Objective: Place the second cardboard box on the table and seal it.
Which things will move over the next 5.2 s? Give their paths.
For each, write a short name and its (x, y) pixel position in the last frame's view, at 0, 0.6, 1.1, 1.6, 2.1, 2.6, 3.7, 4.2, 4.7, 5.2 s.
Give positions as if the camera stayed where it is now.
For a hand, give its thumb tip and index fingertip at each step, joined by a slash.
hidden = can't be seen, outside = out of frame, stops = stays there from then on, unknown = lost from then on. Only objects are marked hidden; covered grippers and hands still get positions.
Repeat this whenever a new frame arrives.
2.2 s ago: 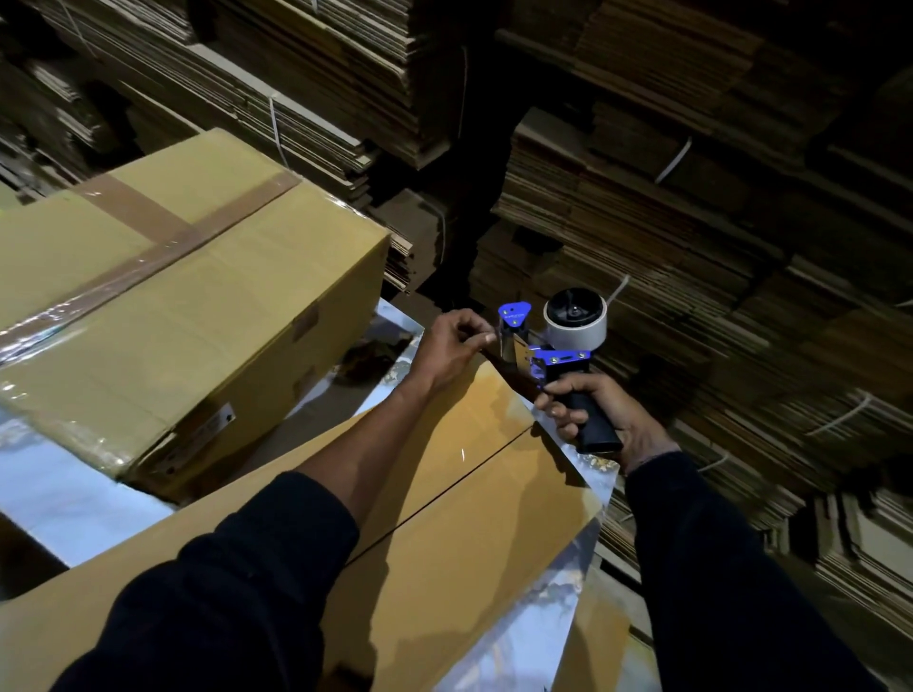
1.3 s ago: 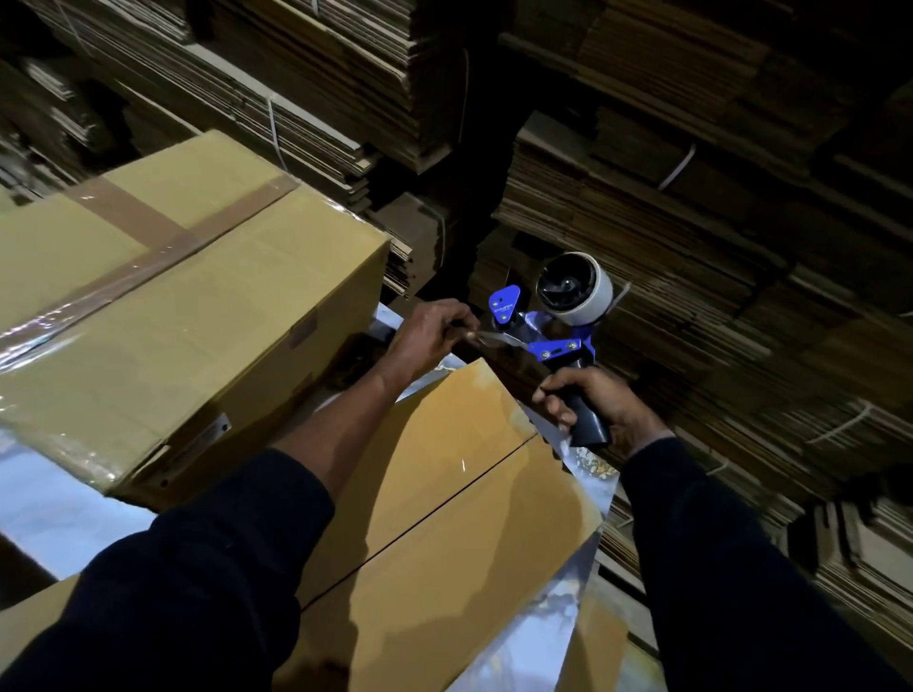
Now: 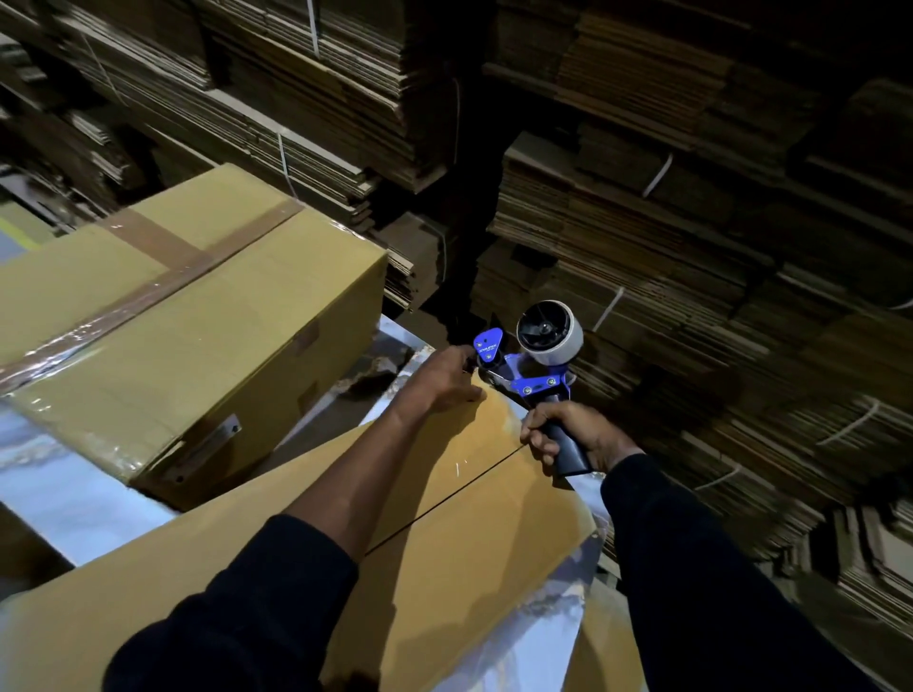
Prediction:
blue tape dispenser: (539, 377) (534, 374) (536, 378) (554, 399) (563, 414) (586, 439) (602, 470) stops
narrow orange-brown cardboard box: (371, 549) (378, 570) (365, 573) (364, 572) (362, 562) (364, 554) (326, 616) (309, 617) (321, 615) (357, 631)
left hand: (483, 392)/(479, 361) (476, 383)/(473, 379) (476, 382)/(472, 385) (474, 387)/(476, 367) (480, 390)/(473, 364) (480, 394)/(473, 368) (553, 570)/(522, 436) (567, 599)/(512, 465) (579, 590)/(518, 441) (522, 526)/(525, 409)
right hand: (529, 429)/(525, 437) (529, 423)/(535, 426) (544, 433)/(545, 432) (571, 460)/(569, 453) (583, 478)/(580, 474) (605, 506)/(608, 515) (623, 538)/(626, 540) (619, 538)/(622, 536) (620, 540)/(621, 540) (617, 549)/(616, 547)

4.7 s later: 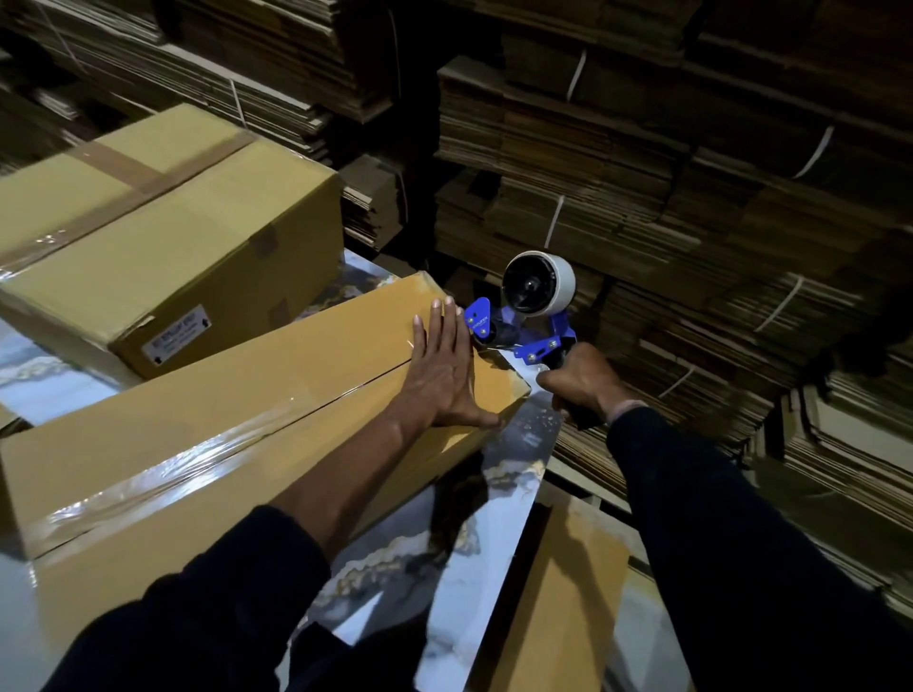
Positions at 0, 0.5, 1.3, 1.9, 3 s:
blue tape dispenser: (532, 327) (530, 332) (560, 365) (571, 382) (570, 365)
narrow orange-brown cardboard box: (278, 428) (310, 440) (309, 440) (309, 449) (268, 434)
left hand: (510, 419)/(455, 309) (457, 372)/(459, 281) (454, 366)/(450, 304) (455, 372)/(455, 305) (480, 439)/(490, 351)
right hand: (548, 384)/(550, 385) (546, 391)/(546, 390) (566, 421)/(580, 431) (570, 435)/(583, 448) (591, 416)/(601, 431)

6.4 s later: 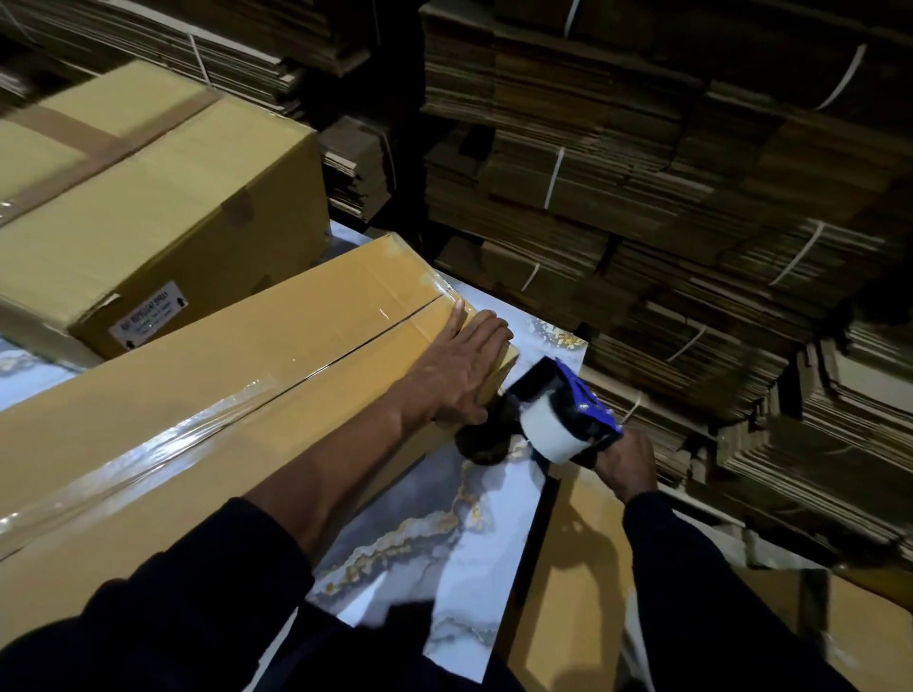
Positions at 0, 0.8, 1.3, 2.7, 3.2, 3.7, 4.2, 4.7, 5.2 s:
blue tape dispenser: (568, 414) (589, 352) (600, 327) (515, 251) (510, 252) (506, 240) (470, 306) (499, 261) (431, 305)
narrow orange-brown cardboard box: (257, 414) (264, 407) (269, 413) (321, 394) (315, 399) (333, 420) (324, 428) (379, 364) (374, 372)
left hand: (487, 416)/(504, 325) (512, 352)/(499, 350) (514, 366)/(495, 343) (377, 217)/(373, 230) (340, 236)/(340, 248) (327, 257)/(327, 264) (300, 308)/(300, 285) (335, 271)/(329, 262) (263, 387)/(269, 369)
right hand: (589, 447)/(601, 457) (556, 392)/(564, 384) (536, 366)/(561, 383) (467, 311)/(470, 319) (466, 303)/(469, 312) (473, 308)/(478, 313) (439, 376)/(448, 386) (475, 326)/(488, 332) (402, 365)/(414, 374)

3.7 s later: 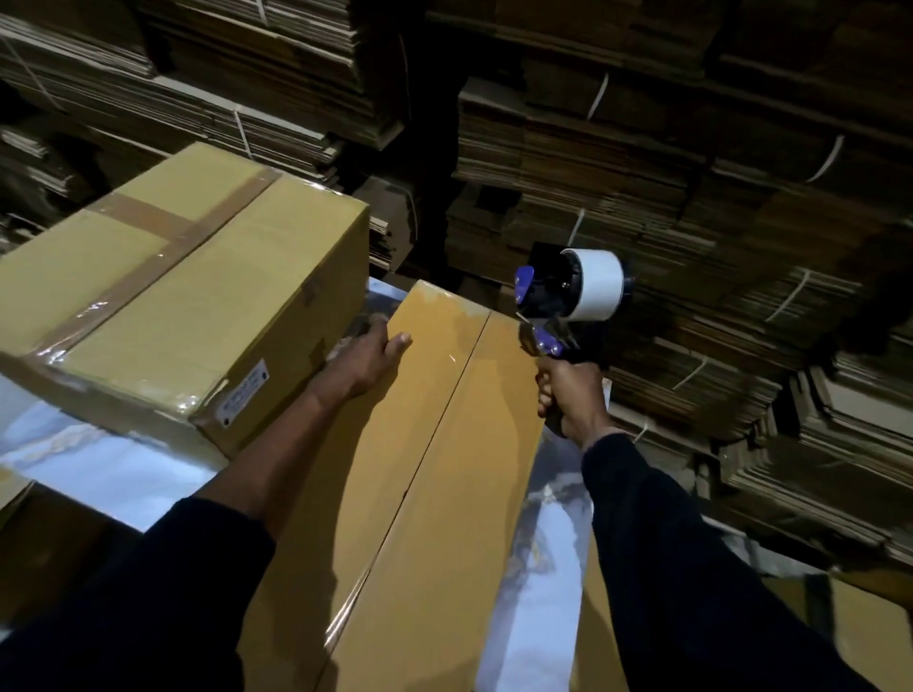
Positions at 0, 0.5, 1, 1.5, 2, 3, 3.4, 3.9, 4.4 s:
blue tape dispenser: (568, 311) (546, 373) (565, 330) (523, 380) (513, 399) (441, 403) (448, 399) (450, 404) (435, 411)
narrow orange-brown cardboard box: (411, 478) (412, 487) (452, 422) (464, 434) (493, 401) (486, 379) stops
left hand: (406, 330)/(393, 330) (390, 381)/(380, 355) (417, 343)/(401, 331) (373, 460)/(367, 439) (389, 411)/(377, 412) (374, 394)/(386, 405) (369, 396)/(382, 381) (374, 420)/(371, 370) (365, 412)/(361, 381)
right hand: (537, 369)/(547, 376) (519, 436)/(533, 447) (542, 386)/(561, 395) (497, 433)/(512, 442) (496, 458)/(499, 458) (439, 461)/(448, 468) (447, 455)/(455, 465) (448, 461)/(465, 474) (441, 464)/(458, 477)

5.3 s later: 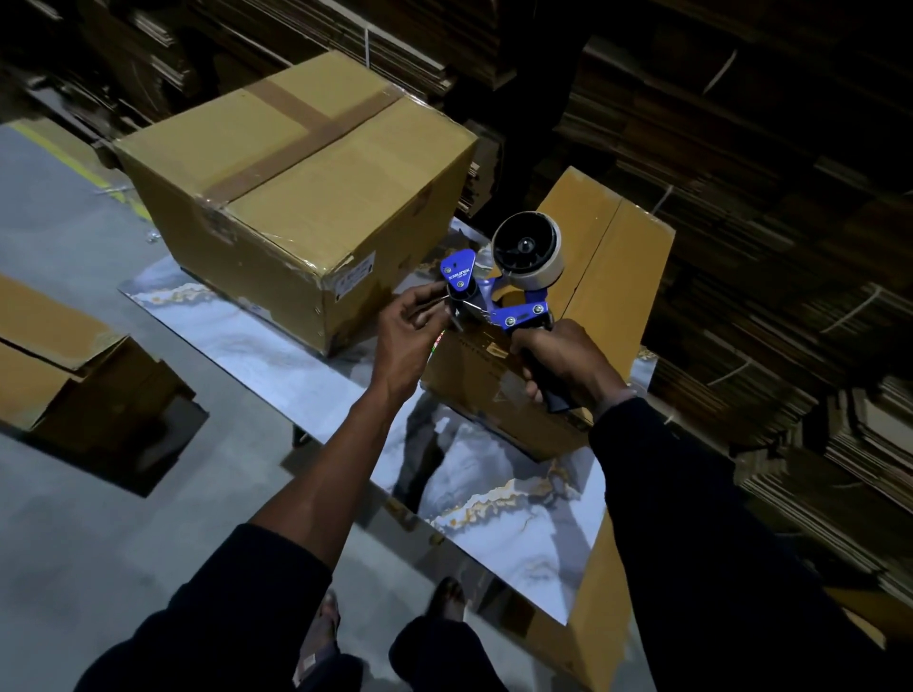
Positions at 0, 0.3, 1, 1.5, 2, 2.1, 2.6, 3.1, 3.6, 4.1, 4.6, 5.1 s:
blue tape dispenser: (514, 297) (516, 297) (527, 301) (528, 306) (520, 306) (519, 303) (521, 296) (517, 289) (495, 294) (499, 317) stops
left hand: (451, 313)/(445, 291) (453, 315)/(447, 298) (468, 310)/(459, 287) (460, 306)/(455, 305) (445, 312)/(448, 308) (440, 312)/(446, 307) (433, 316)/(436, 297) (448, 315)/(446, 311) (436, 329)/(440, 312) (414, 356)/(434, 338) (443, 341)/(442, 313) (422, 349)/(427, 334)
right hand: (514, 348)/(523, 354) (515, 351)/(522, 351) (515, 349)/(521, 356) (512, 350)/(526, 360) (511, 354)/(527, 362) (512, 352)/(525, 359) (515, 344)/(527, 353) (513, 341)/(519, 346) (510, 345)/(536, 359) (507, 370)/(529, 380) (503, 363)/(524, 374) (502, 361)/(526, 376)

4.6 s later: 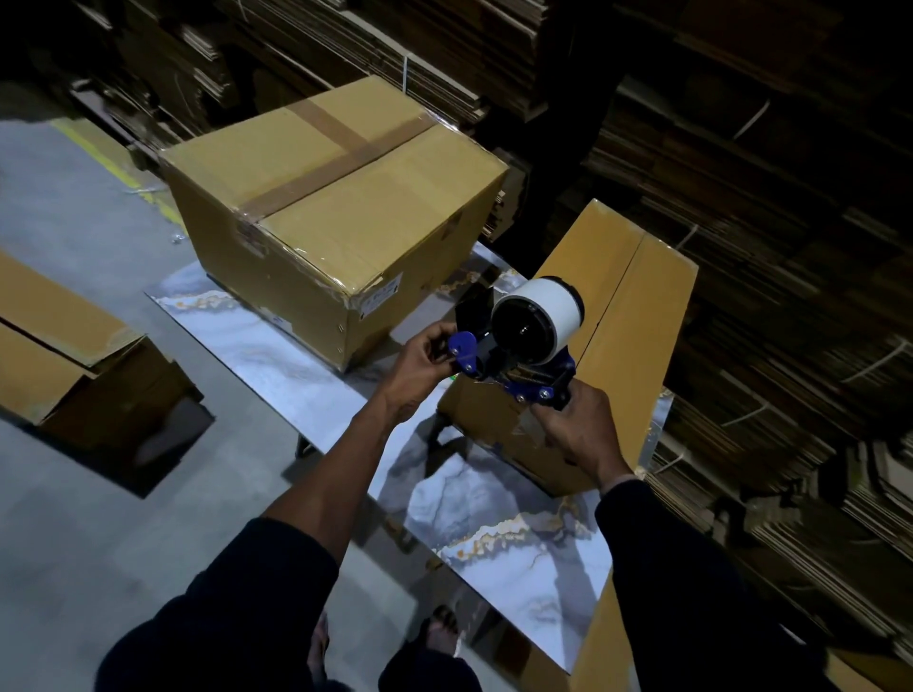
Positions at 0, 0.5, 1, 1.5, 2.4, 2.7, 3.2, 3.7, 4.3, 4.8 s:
blue tape dispenser: (524, 345) (527, 344) (524, 346) (527, 351) (555, 360) (579, 367) (603, 383) (607, 381) (631, 404) (608, 389)
narrow orange-brown cardboard box: (582, 342) (582, 342) (582, 342) (582, 342) (582, 342) (582, 342) (582, 342) (582, 342) (607, 341) (585, 333)
left hand: (465, 368)/(466, 340) (443, 374)/(449, 359) (468, 373)/(475, 342) (468, 367)/(472, 340) (480, 383)/(495, 352) (495, 370)/(502, 336) (515, 366)/(523, 361) (539, 363)/(546, 359) (530, 363)/(540, 358) (500, 332)/(513, 329)
right hand: (528, 397)/(546, 409) (525, 394)/(548, 410) (528, 398)/(544, 407) (532, 401)/(557, 420) (596, 412)/(616, 418) (617, 417)/(633, 424) (646, 440)/(657, 442) (643, 436)/(654, 442) (676, 458)/(680, 452) (642, 443)/(653, 445)

